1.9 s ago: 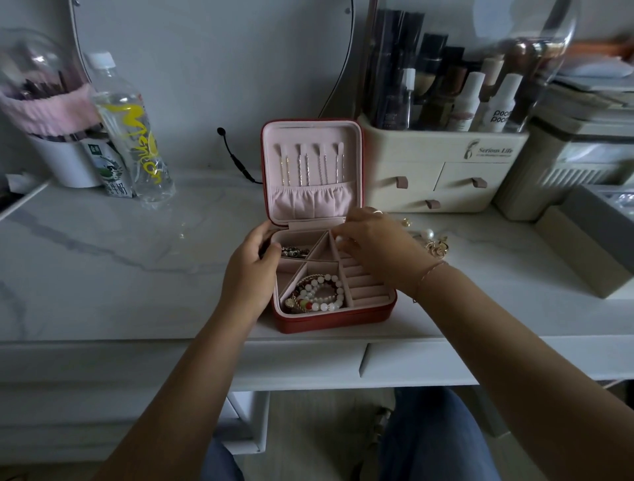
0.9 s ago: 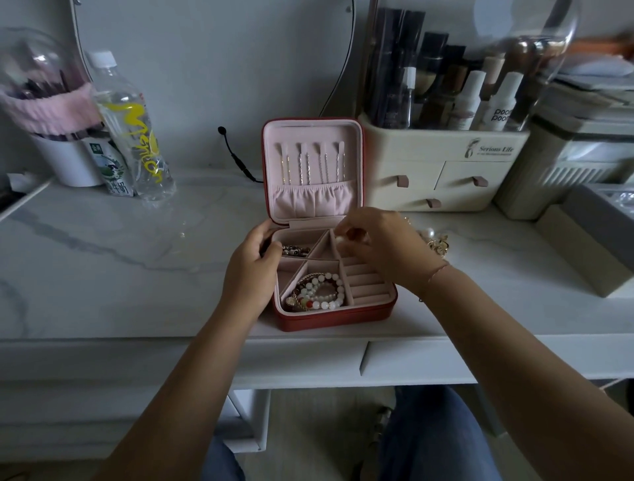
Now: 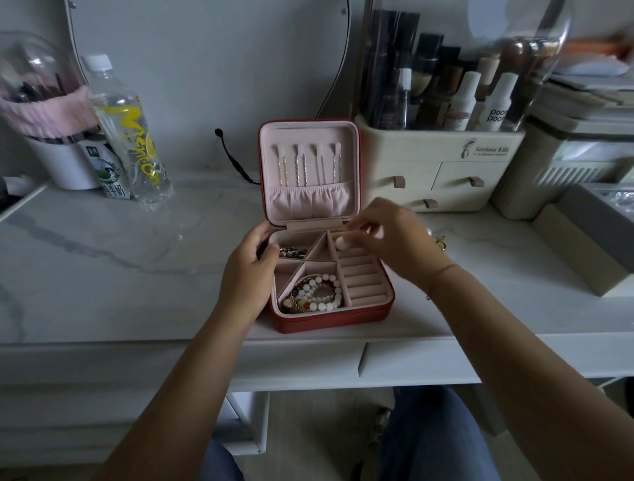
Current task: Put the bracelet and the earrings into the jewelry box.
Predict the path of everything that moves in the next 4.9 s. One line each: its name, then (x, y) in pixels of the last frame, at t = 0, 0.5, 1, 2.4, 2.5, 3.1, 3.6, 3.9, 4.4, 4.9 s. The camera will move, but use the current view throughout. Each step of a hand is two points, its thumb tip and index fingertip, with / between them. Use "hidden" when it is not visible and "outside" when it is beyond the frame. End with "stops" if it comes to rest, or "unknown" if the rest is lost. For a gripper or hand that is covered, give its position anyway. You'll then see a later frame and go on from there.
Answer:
large pearl earring: (408, 233) (386, 233) (365, 232) (359, 241) stops
gold star-shaped earring: hidden (401, 245) (401, 245) (401, 245) (401, 245) (383, 237) hidden hidden hidden (344, 264)
right hand: (347, 233)/(351, 226) (419, 230)/(415, 224) (364, 231)/(357, 224) (417, 226)/(414, 222) (403, 239)/(403, 230) (385, 225)/(375, 225) (339, 252)/(342, 253) (341, 242)/(351, 244) (354, 247)/(350, 247) (352, 257)/(342, 253)

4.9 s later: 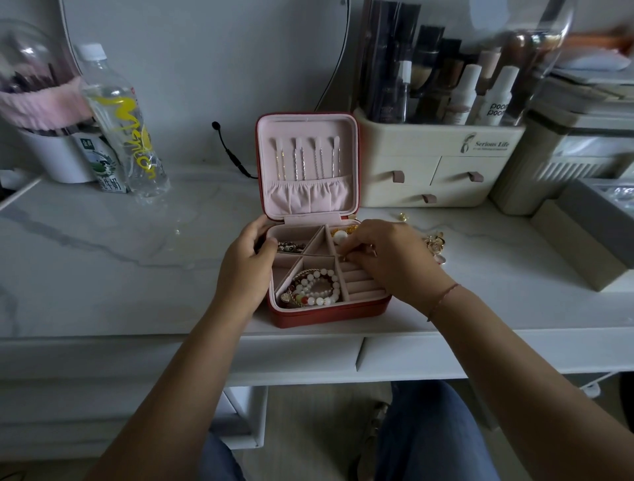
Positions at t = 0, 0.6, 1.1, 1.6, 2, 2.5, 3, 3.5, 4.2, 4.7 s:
gold star-shaped earring: hidden hidden hidden (409, 244) (406, 243) (386, 245) (363, 248) (364, 253) stops
right hand: (350, 252)/(340, 248) (351, 250)/(341, 250) (449, 234)/(446, 227) (435, 252)/(436, 246) (412, 244)/(414, 233) (404, 234)/(399, 240) (368, 249)/(367, 243) stops

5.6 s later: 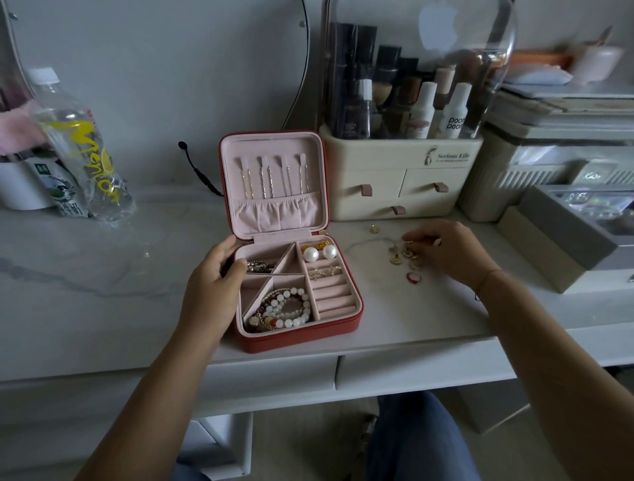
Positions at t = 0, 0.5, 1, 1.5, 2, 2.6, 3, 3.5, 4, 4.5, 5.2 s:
small gold stud earring: hidden (403, 249) (409, 240) (349, 247) (329, 239) (322, 254) (318, 258) (318, 260) (315, 261) hidden hidden
right hand: (413, 246)/(406, 240) (406, 246)/(404, 244) (407, 238)/(413, 234) (358, 239)/(353, 232) (339, 248)/(331, 240) (330, 255)/(326, 249) (323, 260)/(321, 254) (324, 257)/(318, 251) (312, 260)/(317, 252) (318, 264)/(321, 259) (331, 273)/(331, 268)

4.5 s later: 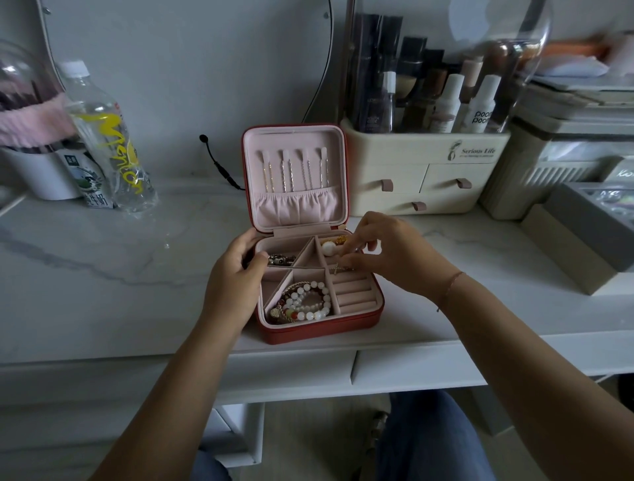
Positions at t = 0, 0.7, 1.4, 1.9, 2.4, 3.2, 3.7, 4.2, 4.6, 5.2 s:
right hand: (338, 259)/(340, 254) (351, 267)/(351, 263) (333, 257)/(329, 251) (335, 254)/(332, 254) (451, 210)/(443, 205) (435, 222)/(430, 221) (431, 258)/(431, 252) (454, 250)/(446, 245) (441, 260)/(437, 254) (435, 250)/(435, 250)

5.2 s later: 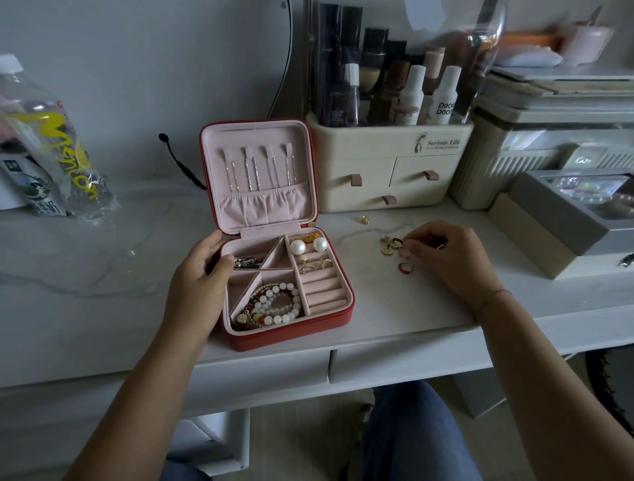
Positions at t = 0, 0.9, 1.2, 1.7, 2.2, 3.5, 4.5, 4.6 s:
small gold stud earring: (405, 252) (330, 238) (329, 241) (325, 245) (313, 253) (319, 256) stops
right hand: (406, 243)/(406, 243) (335, 245)/(329, 231) (337, 241)/(328, 233) (323, 246)/(325, 235) (309, 254)/(312, 246) (340, 241)/(330, 241) (385, 247)/(384, 240) (385, 244)/(386, 238)

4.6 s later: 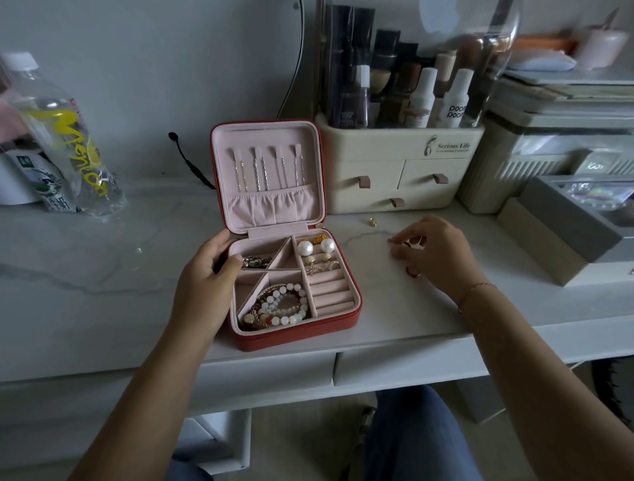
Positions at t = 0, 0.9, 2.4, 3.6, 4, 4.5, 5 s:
round black and gold earring: (393, 248) (381, 240) (332, 275) (319, 278) stops
round black and gold earring: hidden hidden hidden (393, 240) (393, 240) (399, 237) (332, 271)
right hand: (393, 247)/(394, 241) (379, 233)/(388, 239) (334, 276)/(334, 273) (417, 231)/(415, 230) (401, 241)/(401, 242) (408, 221)/(407, 226) (337, 270)/(331, 263)

